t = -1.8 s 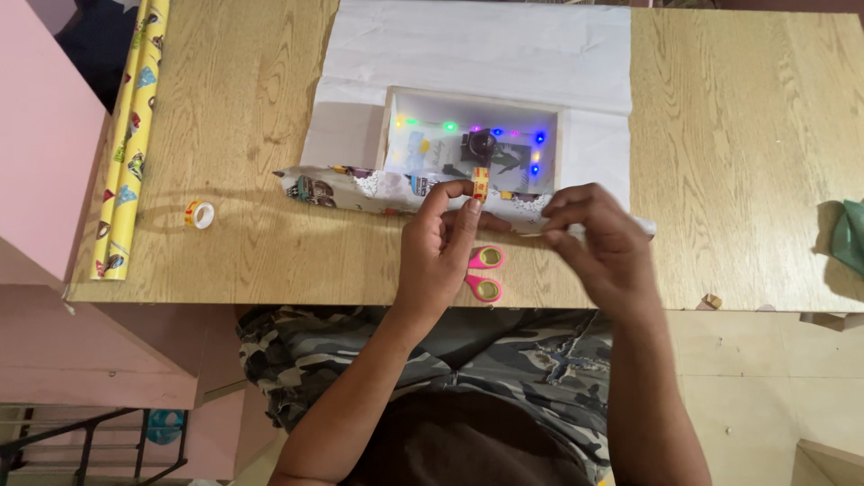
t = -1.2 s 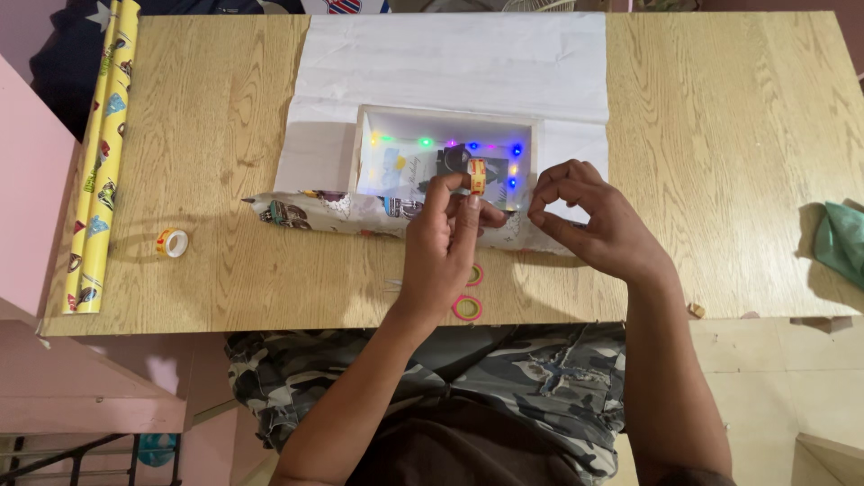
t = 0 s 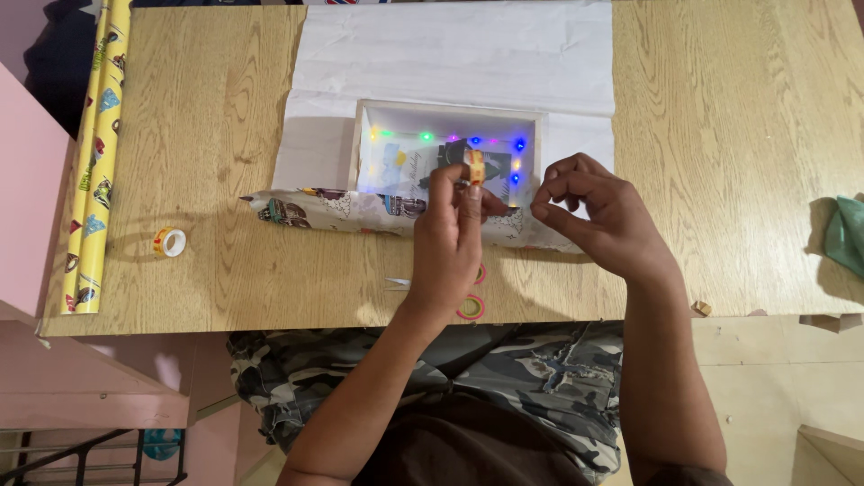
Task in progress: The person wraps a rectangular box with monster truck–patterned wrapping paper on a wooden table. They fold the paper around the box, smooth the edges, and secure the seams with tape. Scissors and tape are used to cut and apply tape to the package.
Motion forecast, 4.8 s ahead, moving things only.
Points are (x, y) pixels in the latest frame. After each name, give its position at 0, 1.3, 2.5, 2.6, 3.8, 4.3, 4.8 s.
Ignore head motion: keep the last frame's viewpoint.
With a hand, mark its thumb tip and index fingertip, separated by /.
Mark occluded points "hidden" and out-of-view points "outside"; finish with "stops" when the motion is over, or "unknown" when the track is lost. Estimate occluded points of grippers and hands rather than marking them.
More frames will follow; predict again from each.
small tape roll with yellow-red core: (474, 167) (470, 216) (483, 186) (492, 183) (502, 170) stops
left hand: (479, 187)/(481, 177) (489, 255)/(473, 212) (486, 224)/(477, 192) (494, 223)/(483, 188) (504, 214)/(490, 174) (498, 210)/(487, 174) (493, 207)/(488, 172)
right hand: (537, 216)/(539, 205) (508, 262)/(511, 258) (540, 221)/(544, 219) (537, 215)/(538, 212) (520, 196)/(529, 191) stops

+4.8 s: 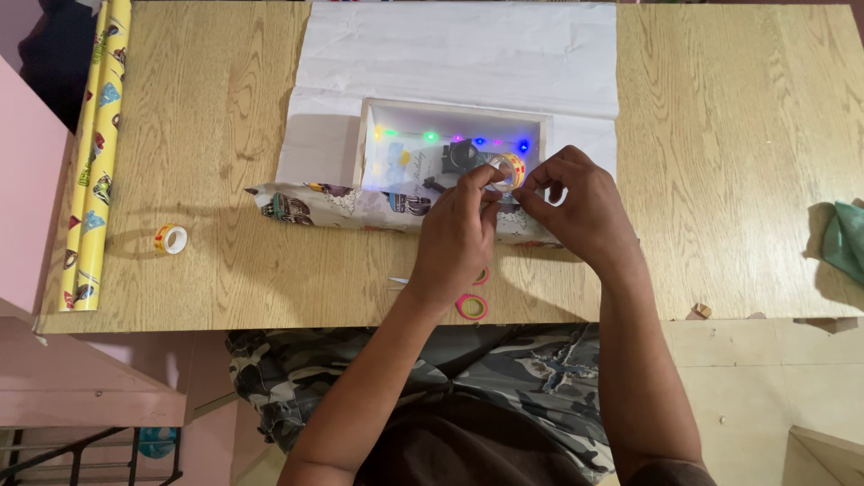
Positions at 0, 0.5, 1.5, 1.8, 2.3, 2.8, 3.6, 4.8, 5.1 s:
small tape roll with yellow-red core: (508, 171) (508, 174) (441, 198) (438, 195) (463, 241) (466, 260) (472, 263) (389, 273) (297, 283)
left hand: (499, 206)/(496, 171) (500, 206)/(496, 173) (441, 230)/(429, 200) (440, 229)/(426, 196) (467, 283)/(450, 249) (462, 288)/(446, 249) (447, 289)/(441, 264) (334, 287)/(330, 283) (245, 301)/(233, 301)
right hand: (520, 197)/(530, 188) (522, 195)/(545, 177) (531, 224)/(525, 207) (538, 223)/(532, 207) (495, 259)/(487, 223) (480, 262)/(475, 242) (485, 264)/(484, 248) (395, 294)/(398, 278) (303, 297)/(291, 287)

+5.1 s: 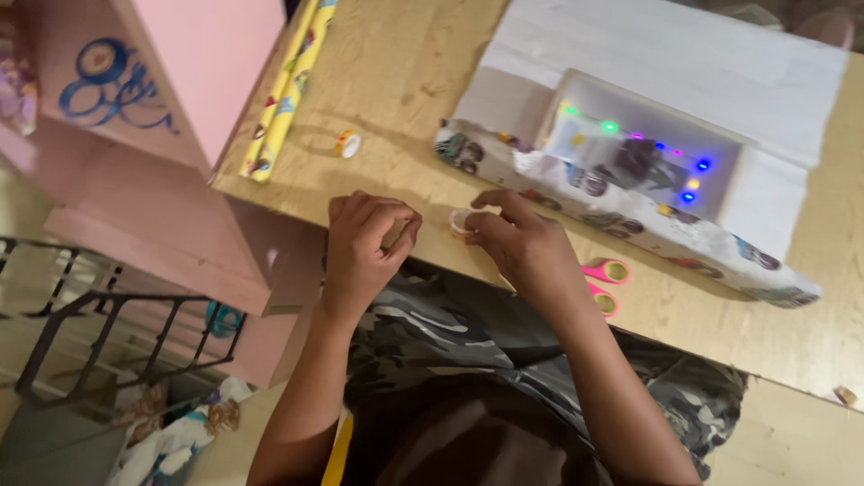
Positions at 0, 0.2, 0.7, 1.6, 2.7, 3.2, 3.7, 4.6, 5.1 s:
small tape roll with yellow-red core: (463, 223) (438, 205) (420, 187) (413, 180) stops
pink-handled scissors: (594, 282) (594, 282) (594, 282) (594, 282) (594, 282) (594, 282) (594, 282) (467, 237) (417, 110)
white display box with colored lights: (637, 155) (637, 155) (637, 155) (637, 155) (644, 154) (676, 118) (666, 124) stops
monster truck wrapping paper sheet: (648, 135) (648, 135) (648, 135) (648, 135) (637, 137) (737, 168) (732, 164) stops
left hand: (417, 222)/(412, 217) (385, 208)/(379, 207) (379, 187)/(368, 184) (406, 192)/(404, 181) (650, 234)/(646, 190) (644, 143)/(660, 101) (596, 177)/(597, 152) (471, 253)/(459, 222) (425, 120)/(408, 107)
right hand: (473, 237)/(469, 223) (439, 219)/(433, 204) (422, 198)/(417, 183) (469, 222)/(475, 205) (772, 200)/(765, 157) (734, 230)/(744, 188) (639, 295)/(650, 276) (499, 267)/(497, 256) (451, 144)/(441, 115)

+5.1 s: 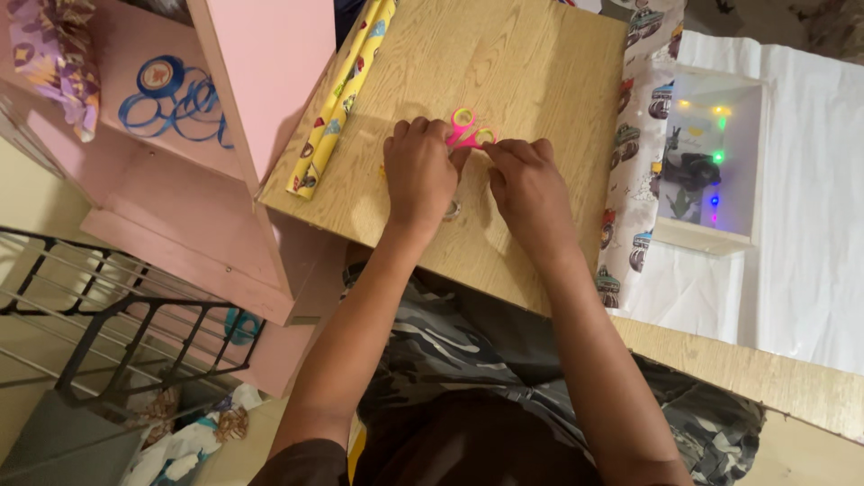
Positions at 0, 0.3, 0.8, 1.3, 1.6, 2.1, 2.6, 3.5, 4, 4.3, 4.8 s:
pink-handled scissors: (458, 138) (463, 142) (491, 146) stops
white display box with colored lights: (705, 159) (705, 159) (705, 159) (720, 153) (717, 145) (749, 148) (749, 148) (749, 148) hidden hidden hidden
monster truck wrapping paper sheet: (747, 189) (747, 189) (747, 189) (750, 198) (711, 194) (689, 197) (720, 195) (729, 178) (677, 109) (655, 119) (586, 139)
left hand: (465, 148)/(449, 134) (462, 151)/(449, 147) (535, 183)/(538, 156) (718, 273)/(739, 241) (742, 273)/(779, 236) (741, 248)/(743, 227) (734, 241)/(735, 225) (758, 228)/(777, 184) (733, 328)/(738, 212) (710, 289)/(715, 220) (612, 246)/(611, 252)
right hand: (493, 173)/(484, 145) (495, 181)/(487, 151) (559, 266)/(556, 233) (841, 340)/(840, 318) outside outside outside outside (840, 186)/outside (738, 197)/(780, 157) (779, 213)/(792, 175)

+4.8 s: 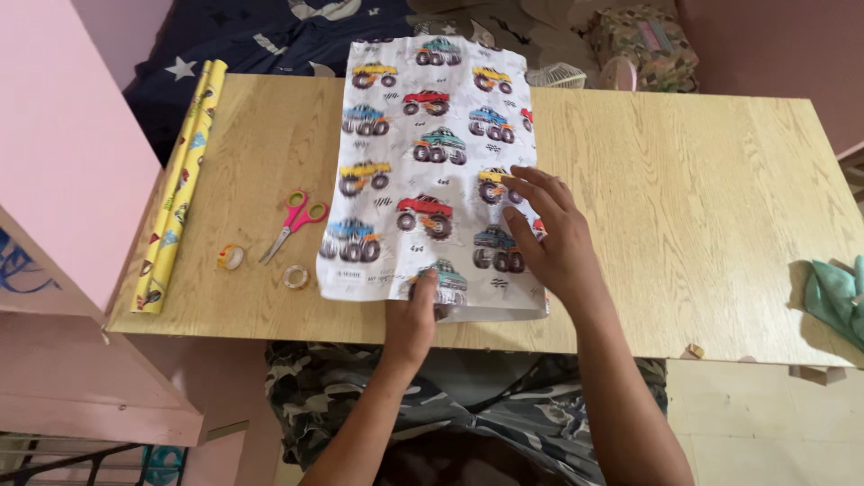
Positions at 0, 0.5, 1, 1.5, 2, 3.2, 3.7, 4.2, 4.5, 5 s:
monster truck wrapping paper sheet: (435, 178) (439, 178) (441, 182) (448, 182) (450, 183) (457, 184) (484, 197) (513, 202) (525, 211) (523, 214)
left hand: (431, 271)/(440, 276) (406, 288)/(402, 263) (334, 212)/(303, 179) (449, 195)/(446, 178) (440, 200)/(433, 170) (439, 200)/(432, 194) (470, 242)/(461, 221) (475, 212)/(484, 184) (494, 233)/(497, 195) (462, 233)/(447, 191)
right hand: (510, 212)/(505, 181) (487, 216)/(475, 186) (486, 225)/(474, 196) (488, 226)/(477, 199) (502, 217)/(495, 188) (522, 207)/(516, 187) (523, 239)/(522, 225) (542, 252)/(535, 220) (579, 245)/(564, 220) (553, 242)/(553, 212)

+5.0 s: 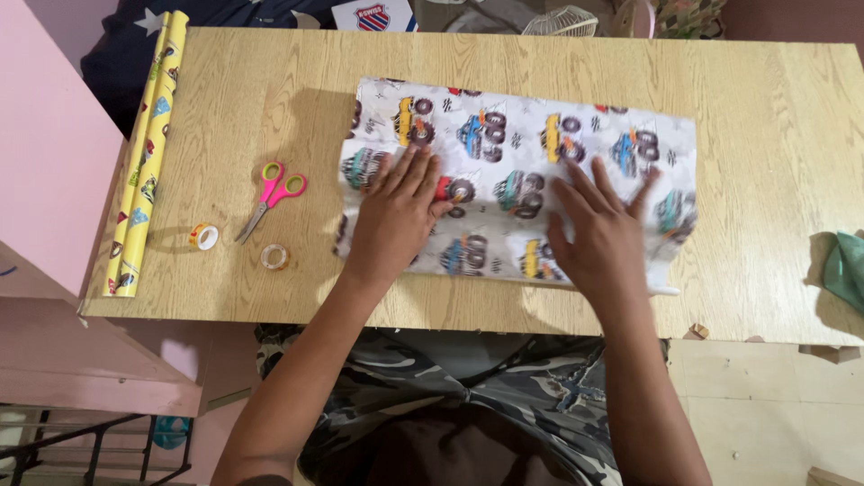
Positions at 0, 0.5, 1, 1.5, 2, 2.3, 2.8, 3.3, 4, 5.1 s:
monster truck wrapping paper sheet: (517, 185) (523, 185) (521, 183) (525, 179) (513, 181) (512, 179) (505, 162) (504, 164) (510, 173) (513, 175)
left hand: (453, 205)/(437, 159) (468, 212)/(470, 175) (440, 195)/(400, 161) (495, 208)/(503, 174) (468, 196)/(487, 175) (471, 197)/(485, 173) (454, 175)/(456, 165) (484, 203)/(486, 188) (485, 259)/(484, 230) (492, 200)/(505, 189)
right hand: (551, 213)/(551, 180) (514, 210)/(504, 179) (512, 211)/(501, 182) (517, 210)/(508, 179) (562, 216)/(562, 184) (558, 214)/(559, 183) (526, 233)/(534, 198) (539, 230)/(539, 200) (549, 226)/(549, 198) (573, 211)/(568, 185)

